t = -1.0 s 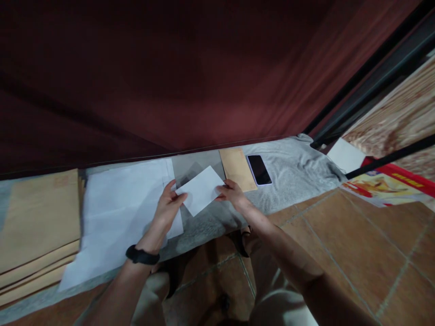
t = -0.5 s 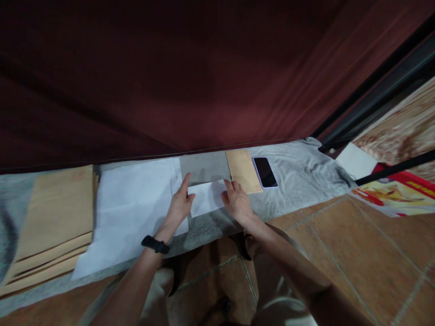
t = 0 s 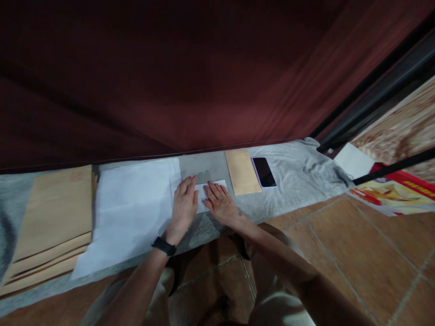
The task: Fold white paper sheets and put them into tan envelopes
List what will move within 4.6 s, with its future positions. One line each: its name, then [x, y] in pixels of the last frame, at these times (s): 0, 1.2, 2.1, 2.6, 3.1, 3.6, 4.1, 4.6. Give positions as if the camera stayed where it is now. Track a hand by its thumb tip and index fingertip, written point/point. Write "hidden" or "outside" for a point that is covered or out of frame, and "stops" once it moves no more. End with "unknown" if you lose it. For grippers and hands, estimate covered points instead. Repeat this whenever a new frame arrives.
tan envelope: [57, 210] [57, 210] [57, 210] [57, 210] [57, 210] [57, 210] [55, 208] [33, 184]
left hand: [198, 192]/[197, 178] [203, 207]/[197, 190] [194, 207]/[190, 190] [208, 213]/[209, 194] [203, 212]/[199, 195] [195, 208]/[190, 192] [91, 200]/[63, 200] [36, 207]/[23, 212]
right hand: [205, 202]/[205, 188] [214, 200]/[215, 185] [219, 201]/[221, 185] [210, 205]/[208, 191] [213, 203]/[215, 187] stops

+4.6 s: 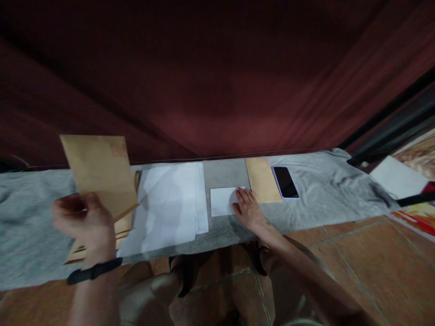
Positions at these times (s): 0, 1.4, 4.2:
tan envelope: [102, 176] [206, 181] [209, 202]
left hand: [103, 193]/[95, 196] [222, 206]/[218, 215] [206, 210]/[212, 185]
right hand: [234, 206]/[235, 192] [234, 188]/[234, 185] [244, 194]/[241, 196]

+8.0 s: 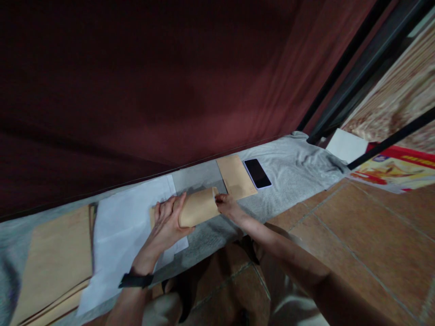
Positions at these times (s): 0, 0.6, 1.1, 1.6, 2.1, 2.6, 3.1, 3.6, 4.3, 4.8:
tan envelope: [186, 210] [186, 209] [186, 209] [186, 208] [191, 187] [196, 195] [202, 206] [203, 207] [202, 201] [201, 205]
left hand: [191, 226]/[184, 194] [190, 225]/[185, 194] [190, 224]/[184, 194] [191, 223]/[184, 194] [188, 203]/[177, 198] [202, 209]/[199, 202] [202, 199]/[198, 185] [208, 197]/[207, 185] [213, 207]/[214, 194] [213, 236]/[212, 221]
right hand: [210, 206]/[210, 208] [213, 204]/[213, 202] [214, 202]/[216, 202] [211, 201]/[212, 199] [215, 196]/[217, 195] [218, 196]/[217, 197] [217, 211]/[218, 213] [218, 207]/[216, 210] [216, 205]/[215, 209] [210, 205]/[212, 199]

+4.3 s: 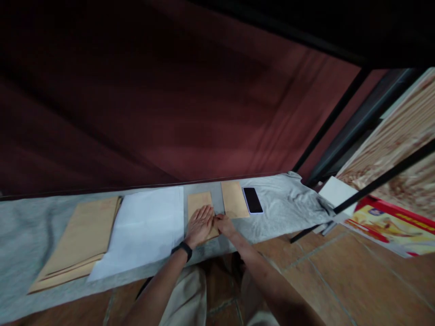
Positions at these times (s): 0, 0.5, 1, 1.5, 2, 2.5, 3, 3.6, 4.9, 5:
left hand: [210, 221]/[214, 210] [206, 245]/[208, 232] [205, 246]/[208, 235] [200, 243]/[207, 237] [197, 247]/[206, 238] [202, 260]/[204, 242] [203, 258]/[204, 241] [203, 259]/[202, 241] [195, 241]/[191, 229] [194, 239]/[189, 227]

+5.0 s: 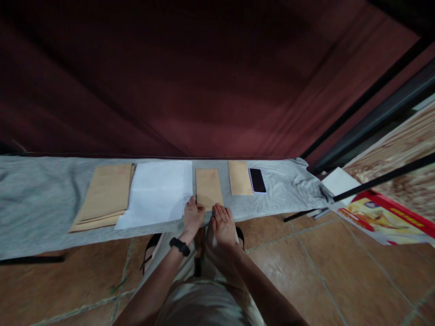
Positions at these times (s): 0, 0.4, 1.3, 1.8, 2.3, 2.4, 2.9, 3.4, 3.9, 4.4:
left hand: [201, 207]/[197, 197] [213, 200]/[211, 193] [203, 214]/[213, 209] [208, 210]/[214, 204] [220, 187]/[220, 178] [220, 184]/[219, 175] [218, 184]/[220, 176] [215, 204]/[220, 194] [207, 214]/[214, 206] [199, 215]/[210, 206]
right hand: [214, 219]/[214, 207] [220, 208]/[216, 201] [221, 212]/[217, 208] [218, 211]/[218, 200] [218, 210]/[218, 199] [218, 210]/[218, 198] [218, 210]/[218, 199] [219, 211]/[218, 200] [218, 216]/[222, 203] [217, 209]/[216, 199]

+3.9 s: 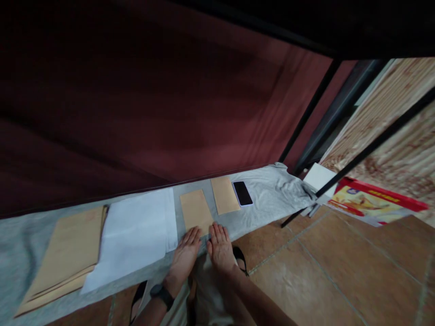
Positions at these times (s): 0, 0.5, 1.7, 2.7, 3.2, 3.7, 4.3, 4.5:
tan envelope: [196, 212] [196, 209] [194, 210] [198, 213] [197, 210] [213, 200] [226, 195] [226, 194]
left hand: [196, 243]/[202, 232] [188, 247]/[199, 232] [198, 244]/[199, 232] [198, 254]/[195, 239] [196, 258]/[194, 239] [195, 258]/[198, 240] stops
right hand: [208, 242]/[210, 226] [204, 236]/[203, 224] [198, 219]/[202, 206] [218, 234]/[215, 230] [212, 224]/[214, 224] [223, 213]/[226, 217] [236, 206]/[239, 209] [238, 205]/[240, 208]

